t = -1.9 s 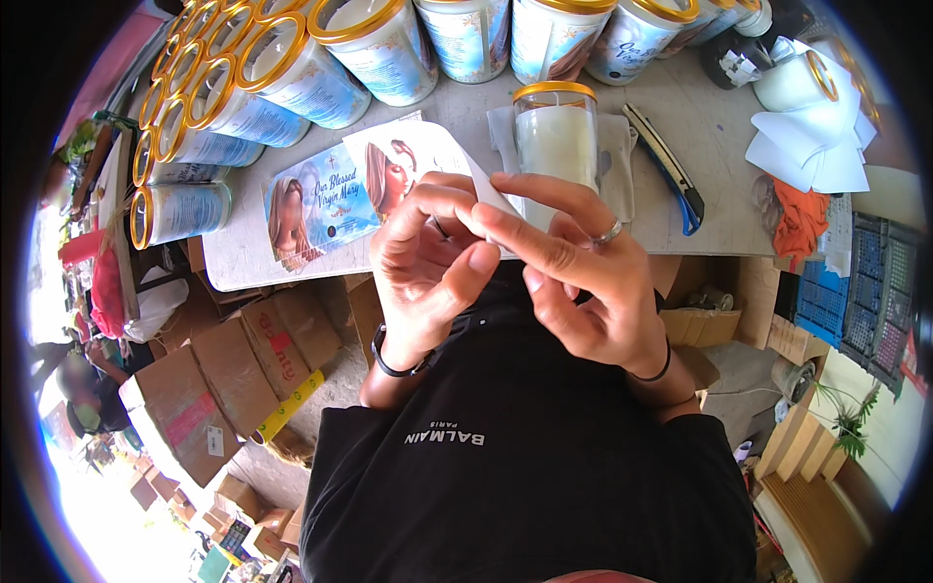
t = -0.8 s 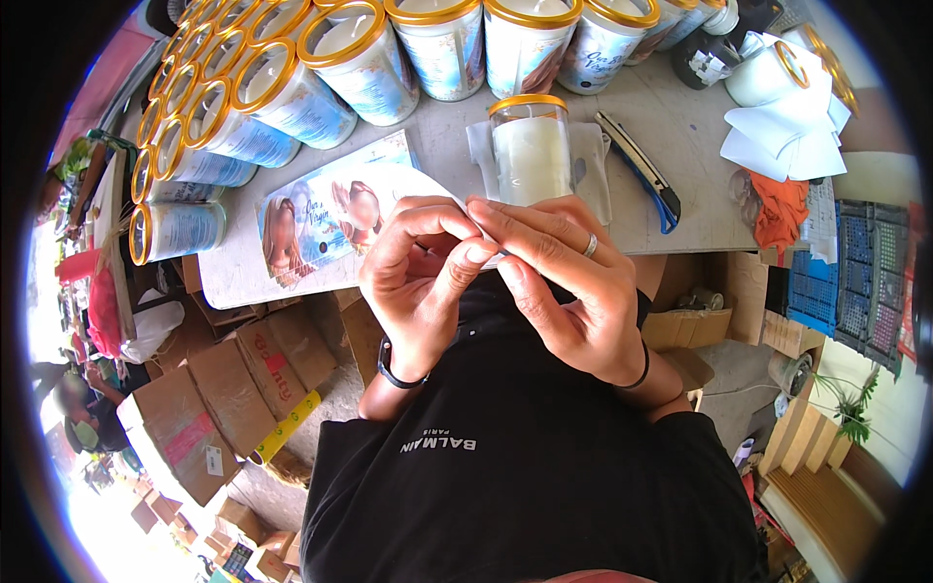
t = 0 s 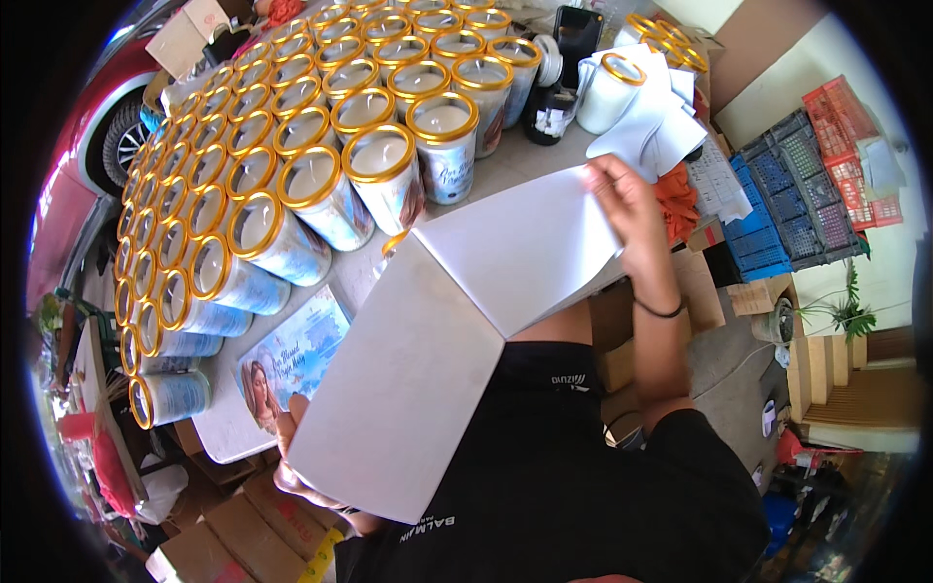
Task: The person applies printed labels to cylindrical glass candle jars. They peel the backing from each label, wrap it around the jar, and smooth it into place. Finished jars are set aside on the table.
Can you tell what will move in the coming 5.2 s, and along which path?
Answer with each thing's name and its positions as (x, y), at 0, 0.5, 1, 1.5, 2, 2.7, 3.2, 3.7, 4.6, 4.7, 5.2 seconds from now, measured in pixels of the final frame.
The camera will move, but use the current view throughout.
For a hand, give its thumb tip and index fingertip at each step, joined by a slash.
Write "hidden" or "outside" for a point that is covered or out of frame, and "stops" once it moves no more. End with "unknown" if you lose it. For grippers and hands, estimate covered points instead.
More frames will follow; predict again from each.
printed Virgin Mary label: (394, 386) (307, 459) (315, 468) (318, 451) (350, 411) (421, 288) (439, 296) stops
white label backing sheet: (525, 245) (657, 121) (641, 105) (659, 102) hidden hidden hidden hidden hidden hidden hidden
left hand: (335, 426)/(328, 416) (260, 480)/(242, 446) (261, 482)/(250, 445) (258, 477)/(253, 438) (314, 465)/(314, 436) (345, 359)/(330, 327) (374, 357)/(345, 317) unknown
right hand: (588, 165)/(581, 174) (643, 54)/(643, 55) (636, 55)/(636, 47) (625, 42)/(628, 39) (535, 140)/(518, 106) (538, 264)/(512, 223) (532, 271)/(512, 220) (528, 269)/(505, 221) (524, 270)/(502, 224) (523, 271)/(499, 225) (515, 262)/(500, 214)

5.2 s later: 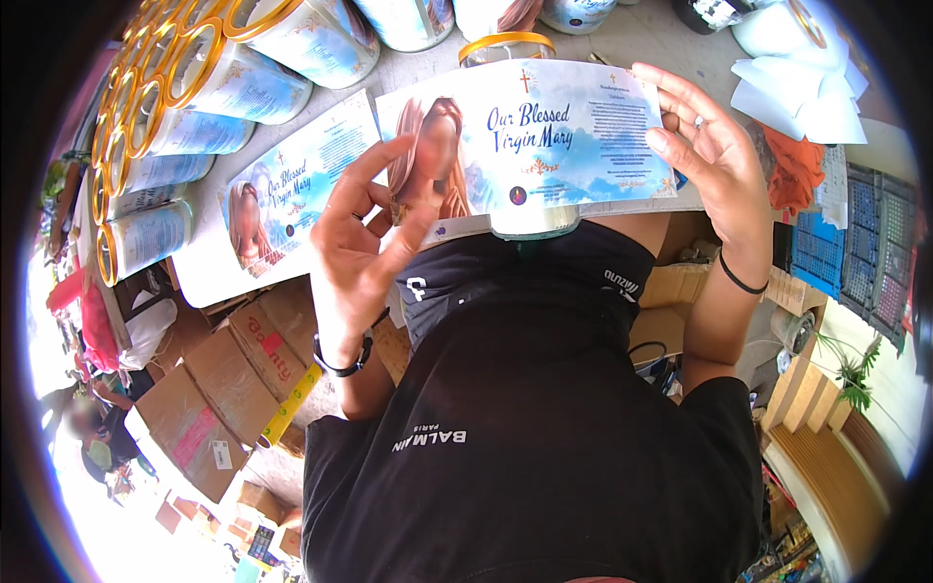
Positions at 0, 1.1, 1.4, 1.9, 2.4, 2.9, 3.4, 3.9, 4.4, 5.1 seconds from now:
glass candle jar with gold lid: (522, 140) (545, 150) (541, 156) (536, 165) (534, 165) (544, 160) (541, 155) (541, 147) stops
printed Virgin Mary label: (526, 137) (533, 153) (544, 159) (539, 166) (534, 165) (542, 165) (541, 165) (536, 154) stops
left hand: (442, 221)/(405, 145) (502, 243)/(497, 206) (444, 179)/(433, 126) (454, 188)/(435, 125) (467, 203)/(439, 126) (492, 205)/(440, 123) (462, 170)/(433, 110) (452, 146)/(445, 116) (441, 142)/(446, 114) (438, 138)/(447, 118)
right hand: (643, 134)/(637, 69) (578, 104)/(575, 53) (611, 169)/(639, 149) (611, 191)/(572, 150) (518, 192)/(483, 150) (601, 126)/(611, 110) (604, 113)/(613, 89) (559, 119)/(642, 79) (550, 118)/(638, 77) (568, 187)/(586, 38)

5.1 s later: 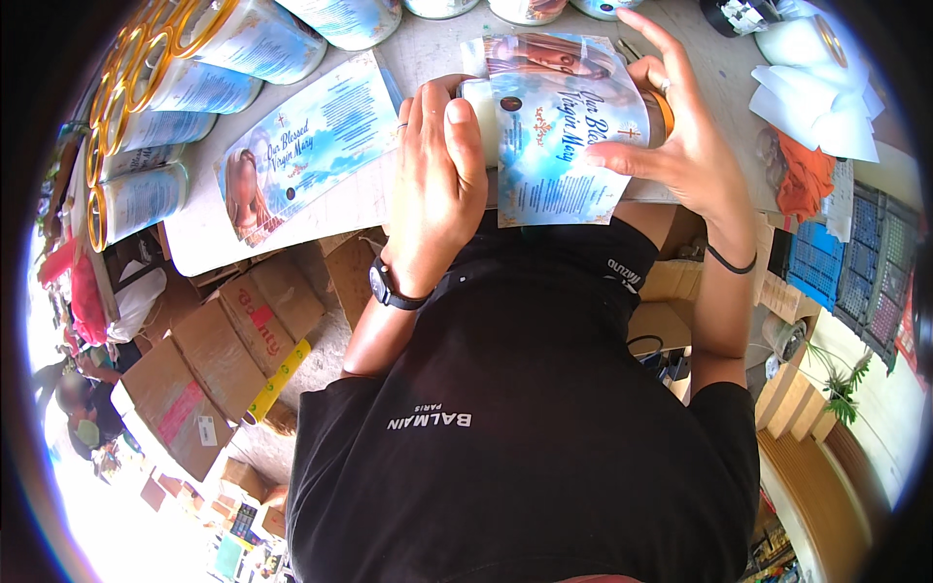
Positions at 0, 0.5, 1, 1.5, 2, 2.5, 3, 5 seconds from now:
glass candle jar with gold lid: (564, 120) (560, 119) (562, 120) (574, 145) (581, 172) (586, 177) (583, 186) (559, 177)
printed Virgin Mary label: (561, 125) (562, 122) (556, 123) (579, 135) (608, 143) (613, 147) (625, 152) (587, 167)
left hand: (461, 103)/(467, 87) (458, 102)/(462, 87) (457, 106)/(460, 86) (512, 174)/(463, 73) (519, 185)/(468, 64) (488, 139)/(475, 67) (528, 183)/(485, 72) (564, 212)/(465, 101)
right hand: (590, 166)/(618, 23) (529, 158)/(653, 26) (530, 130)/(651, 19) (599, 145)/(683, 75) (632, 191)/(725, 117) (632, 204)/(742, 143) (632, 220)/(746, 169) (594, 180)/(683, 106)

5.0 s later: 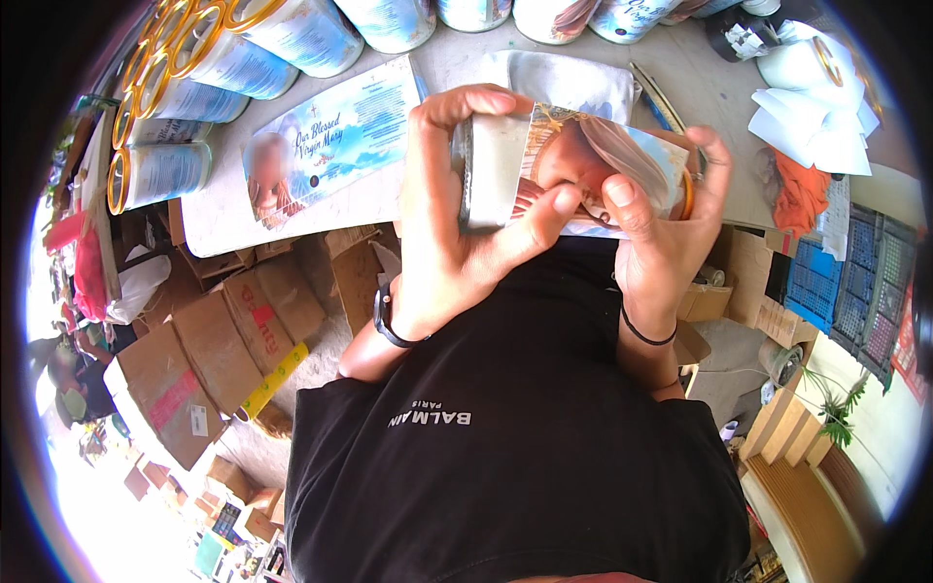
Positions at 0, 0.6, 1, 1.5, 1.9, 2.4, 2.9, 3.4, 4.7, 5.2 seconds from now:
glass candle jar with gold lid: (573, 175) (580, 171) (558, 153) (573, 153) (555, 180) (488, 163) (504, 174) (502, 181) (538, 171) (535, 168)
printed Virgin Mary label: (598, 168) (595, 181) (565, 174) (576, 179) (555, 48) (502, 145) (510, 132) (513, 141) (534, 166) (528, 177)
left hand: (576, 205)/(495, 102) (589, 214)/(488, 96) (571, 169)/(473, 88) (489, 128)/(471, 80) (581, 188)/(552, 123) (425, 203)/(463, 119) (449, 210)/(400, 112) (513, 235)/(389, 120) (544, 236)/(441, 146) (472, 190)/(400, 88)
right hand: (603, 178)/(683, 120) (603, 172)/(714, 133) (606, 136)/(668, 122) (682, 154)/(712, 145) (536, 268)/(568, 203) (501, 254)/(571, 132) (522, 241)/(592, 123) (527, 197)/(574, 110) (568, 132)/(598, 103) (543, 213)/(658, 137)

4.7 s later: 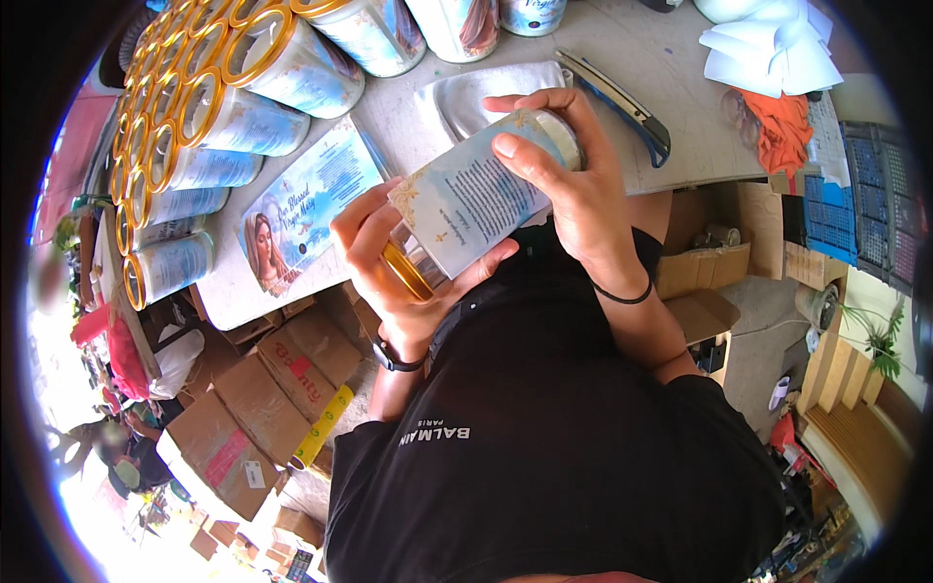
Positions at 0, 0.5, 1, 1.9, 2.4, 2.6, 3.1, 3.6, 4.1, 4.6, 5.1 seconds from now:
glass candle jar with gold lid: (478, 197) (464, 199) (459, 194) (485, 156) (505, 158) (507, 156) (504, 154) (507, 157) (495, 167) (501, 164) (508, 158)
printed Virgin Mary label: (474, 192) (459, 209) (459, 201) (486, 162) (504, 165) (507, 161) (504, 161) (506, 161) (502, 173) (513, 171) (515, 164)
small piece of clear tape: hidden hidden hidden hidden hidden hidden outside outside (532, 138) stops
left hand: (511, 252)/(382, 203) (412, 237)/(341, 155) (433, 227)/(357, 167) (401, 160)/(406, 126) (482, 185)/(459, 168) (482, 188)/(458, 168) (481, 189)/(455, 166) (481, 185)/(456, 163) (501, 193)/(488, 154) (501, 164)/(477, 167) (500, 163)/(475, 168)
right hand: (490, 152)/(521, 109) (477, 241)/(568, 129) (471, 209)/(514, 105) (545, 114)/(542, 106) outside outside outside outside/(686, 4) (544, 144)/(488, 39) (546, 147)/(504, 61) (565, 134)/(568, 75)

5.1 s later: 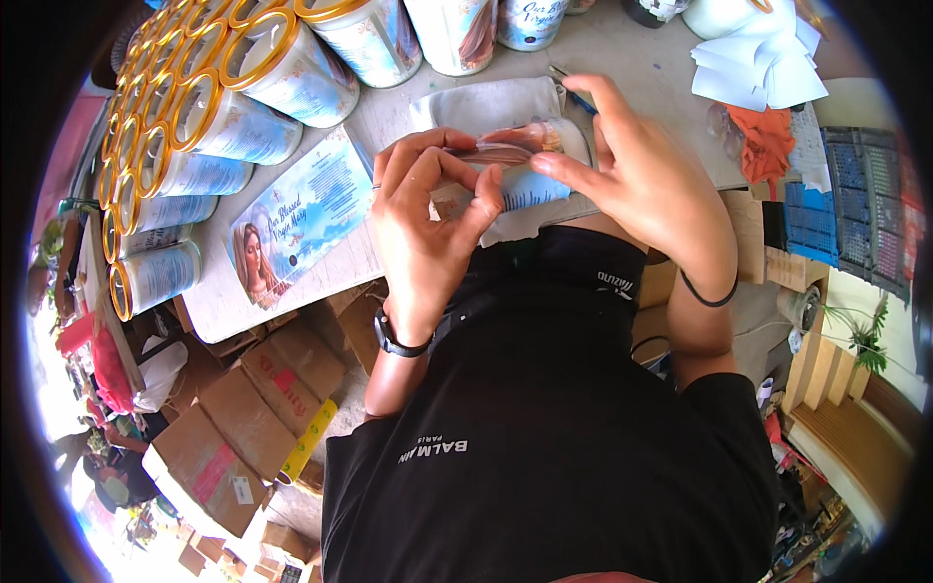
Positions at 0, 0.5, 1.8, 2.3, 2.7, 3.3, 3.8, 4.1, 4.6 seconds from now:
glass candle jar with gold lid: (503, 172) (500, 175) (506, 167) (497, 170) (493, 176) (483, 182) (489, 180) (489, 182) (502, 178)
printed Virgin Mary label: (510, 178) (510, 183) (510, 173) (500, 177) (497, 183) (484, 188) (490, 186) (491, 188) (506, 183)
small piece of clear tape: hidden hidden outside (680, 11) (583, 110) (464, 184) (465, 176) (462, 178) hidden
left hand: (496, 177)/(471, 182) (494, 176)/(471, 183) (477, 170)/(433, 179) (463, 173)/(418, 161) (380, 210)/(426, 157) (391, 222)/(432, 156) (441, 194)/(433, 156) (439, 195)/(431, 159) (451, 198)/(437, 158)
right hand: (559, 149)/(563, 91) (587, 177)/(541, 156) outside (685, 16)/(680, 17) (602, 89)/(608, 105) (477, 200)/(494, 187) (485, 192)/(497, 182) (471, 192)/(498, 177) (558, 170)/(595, 137)

